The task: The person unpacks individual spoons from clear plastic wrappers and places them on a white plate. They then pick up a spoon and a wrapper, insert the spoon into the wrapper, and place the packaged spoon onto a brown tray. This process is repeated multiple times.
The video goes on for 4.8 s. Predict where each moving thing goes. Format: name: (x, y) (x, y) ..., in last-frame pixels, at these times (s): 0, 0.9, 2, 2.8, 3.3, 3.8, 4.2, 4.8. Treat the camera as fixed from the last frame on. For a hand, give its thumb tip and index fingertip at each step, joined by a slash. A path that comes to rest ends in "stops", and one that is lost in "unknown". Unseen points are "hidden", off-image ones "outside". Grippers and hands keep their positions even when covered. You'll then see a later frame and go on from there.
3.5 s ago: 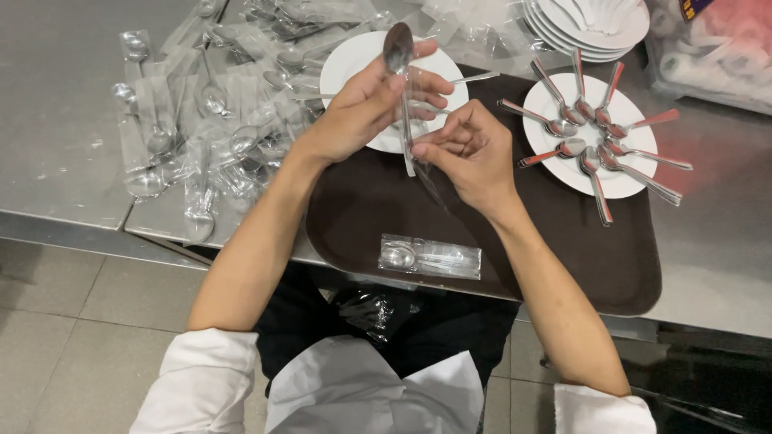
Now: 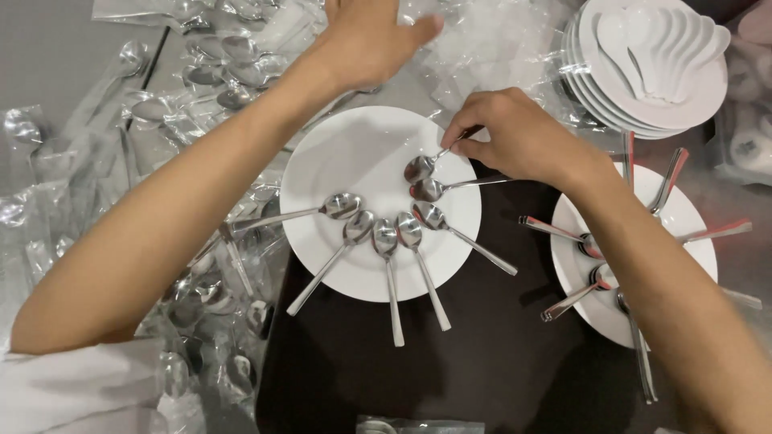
small metal spoon: (444, 152) (439, 138) (434, 175) stops
small metal spoon: (464, 183) (459, 182) (464, 200) stops
small metal spoon: (416, 429) (416, 429) (416, 429) (410, 410) (429, 328) (431, 329) (440, 299) (397, 297)
clear plastic wrapper: (422, 427) (422, 427) (422, 427) (418, 405) (440, 328) (442, 327) (478, 295) (425, 308)
left hand: (437, 17)/outside (402, 172)/(422, 163) (422, 210)/(446, 169) (430, 370)/(429, 350) (420, 357)/(422, 321) (420, 359)/(402, 331) (414, 355)/(400, 345) (356, 295)/(339, 299)
right hand: (454, 148)/(444, 149) (473, 181)/(460, 181) (452, 391)/(450, 361) (437, 412)/(442, 407) (461, 316)/(461, 311) (468, 337)/(461, 323) (564, 304)/(604, 248) (641, 287)/(611, 256)

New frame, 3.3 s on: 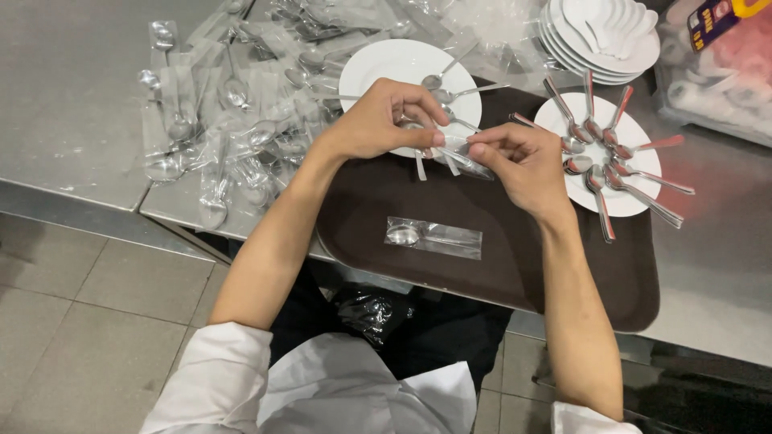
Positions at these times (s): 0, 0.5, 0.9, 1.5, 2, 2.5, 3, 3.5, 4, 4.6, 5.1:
small metal spoon: (449, 151) (452, 137) (458, 113) (433, 99) (425, 131) (407, 112) (415, 112) (409, 119) (389, 154) (398, 187) (409, 185)
clear plastic wrapper: (456, 152) (459, 137) (483, 109) (450, 111) (435, 161) (400, 147) (415, 139) (409, 145) (400, 85) (420, 59) hidden
left hand: (445, 143)/(446, 125) (445, 142)/(435, 120) (441, 144)/(434, 127) (407, 92)/(403, 67) (421, 118)/(434, 94) (396, 47)/(436, 44) (404, 54)/(454, 32) (386, 43)/(437, 22) (370, 42)/(422, 28) (392, 39)/(455, 26) outside/(483, 6)
right hand: (471, 146)/(471, 144) (476, 141)/(472, 134) (537, 109)/(561, 75) (586, 103)/(569, 99) (431, 182)/(436, 170) (405, 203)/(411, 167) (480, 143)/(411, 163) (405, 186)/(413, 152) (398, 193)/(404, 164) (389, 195)/(397, 189) (379, 201)/(387, 198)

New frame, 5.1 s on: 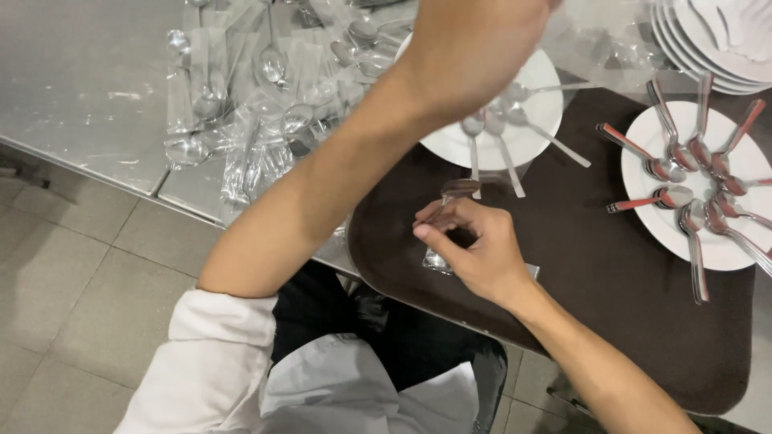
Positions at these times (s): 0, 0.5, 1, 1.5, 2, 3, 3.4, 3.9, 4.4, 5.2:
small metal spoon: (454, 210) (446, 224) (424, 210) (467, 172) (540, 2) (481, 45) (481, 43) (482, 32) stops
small metal spoon: (464, 270) (464, 270) (464, 270) (464, 270) (464, 270) (464, 270) (464, 270) (464, 270) (464, 270) (461, 234)
clear plastic wrapper: (476, 268) (476, 268) (476, 268) (476, 268) (476, 268) (476, 268) (476, 268) (476, 268) (476, 268) (464, 234)
right hand: (416, 225)/(425, 220) (438, 226)/(434, 222) (431, 225)/(420, 204) (476, 186)/(480, 164) outside (500, 46)/(515, 25) (515, 64)/(523, 52) (523, 47)/(536, 28) (474, 275)/(484, 240) (474, 237)/(469, 231)

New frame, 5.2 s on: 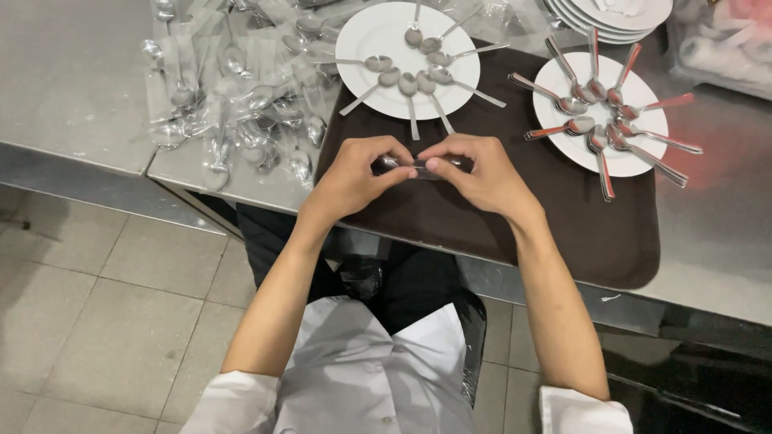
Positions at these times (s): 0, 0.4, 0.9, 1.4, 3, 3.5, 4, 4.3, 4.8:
small metal spoon: (416, 165) (419, 164) (409, 145) (358, 114) (428, 168) (421, 164) (408, 176) (393, 186) (405, 170)
clear plastic wrapper: (421, 169) (424, 164) (424, 145) (391, 126) (426, 138) hidden hidden hidden hidden
left hand: (417, 174)/(418, 166) (408, 151)/(414, 161) (397, 148)/(392, 131) (347, 96)/(330, 82) (426, 43)/(441, 71) outside unknown
right hand: (426, 163)/(422, 160) (429, 163)/(431, 158) (473, 120)/(477, 122) (477, 136)/(485, 107) (422, 180)/(428, 153) (421, 198)/(418, 164) (410, 198)/(404, 172) (402, 191)/(397, 179) (416, 173)/(413, 169)

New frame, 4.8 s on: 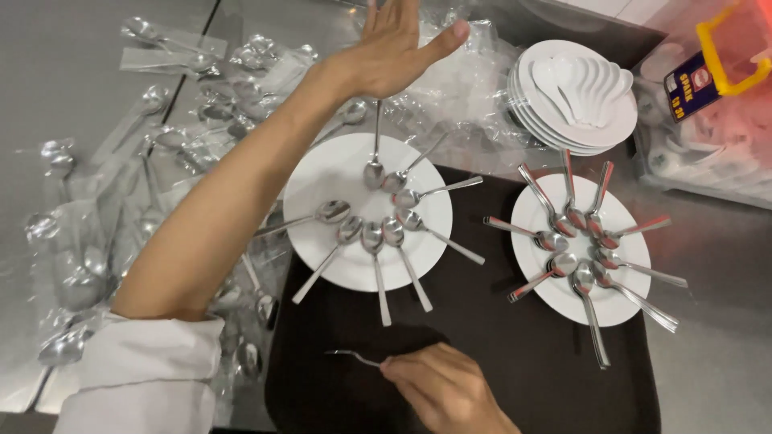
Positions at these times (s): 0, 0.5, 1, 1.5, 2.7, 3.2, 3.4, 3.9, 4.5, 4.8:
small metal spoon: (379, 364) (445, 310) (375, 160) (347, 143) stops
bunch of plastic-wrapped spoons: hidden hidden hidden hidden hidden hidden hidden (74, 270) (125, 238) (132, 218)
left hand: (464, 25)/outside (458, 289)/(467, 257) (369, 115)/(368, 101) (316, 183)/(307, 165) (286, 193)/(298, 199) (276, 157)/(278, 161) (232, 216)/(212, 222) (30, 245)/outside (163, 242)/(98, 197) (161, 230)/(123, 189)
right hand: (393, 373)/(389, 368) (436, 305)/(474, 291) (371, 184)/(380, 151) (353, 150)/(344, 130) (373, 148)/(372, 136) (437, 260)/(438, 261) (438, 266)/(440, 268) (434, 266)/(438, 269) (428, 260)/(432, 261) (426, 261)/(430, 262)

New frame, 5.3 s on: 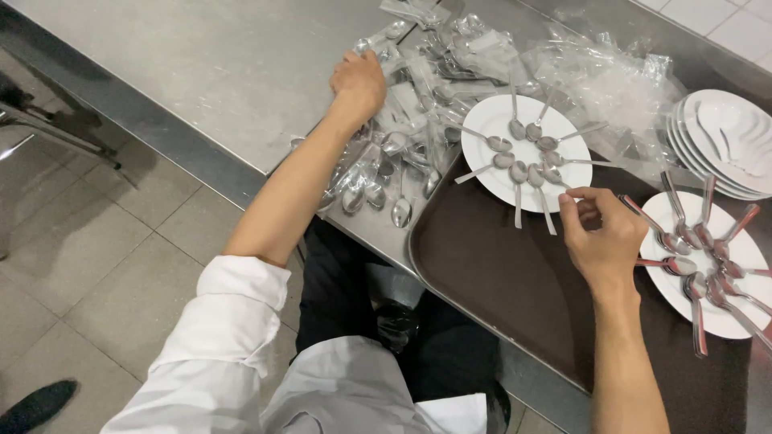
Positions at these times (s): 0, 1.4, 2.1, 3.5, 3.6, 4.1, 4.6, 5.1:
bunch of plastic-wrapped spoons: (365, 82) (547, 315) (513, 299) stops
metal spoon in clear wrapper: hidden (572, 331) (610, 250) (595, 218) (599, 215) (576, 165) (576, 174) (560, 182)
left hand: (368, 88)/(361, 61) (529, 313)/(547, 304) (603, 247)/(609, 233) (570, 213)/(572, 212) (569, 218)/(574, 212) (561, 139)/(560, 129) (563, 134)/(562, 128) (545, 108)/(554, 127)
right hand: (570, 195)/(572, 197) (569, 357)/(579, 317) (641, 254)/(640, 245) (718, 222)/(708, 220) (725, 225)/(717, 224) (672, 229)/(694, 214) (613, 226)/(627, 206) (578, 239)/(583, 232)

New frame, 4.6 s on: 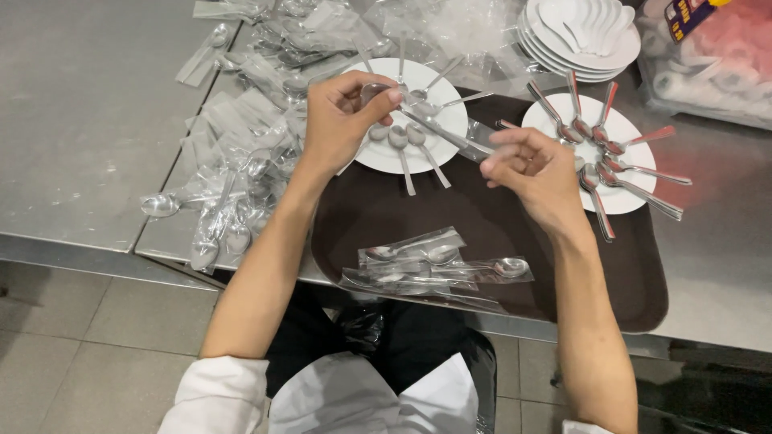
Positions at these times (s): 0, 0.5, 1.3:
metal spoon in clear wrapper: (432, 127) (417, 142) (400, 158)
left hand: (398, 94)/(397, 87) (359, 78)/(380, 93) (338, 73)/(373, 94)
right hand: (486, 162)/(493, 137) (462, 188)/(466, 177) (451, 192)/(446, 185)

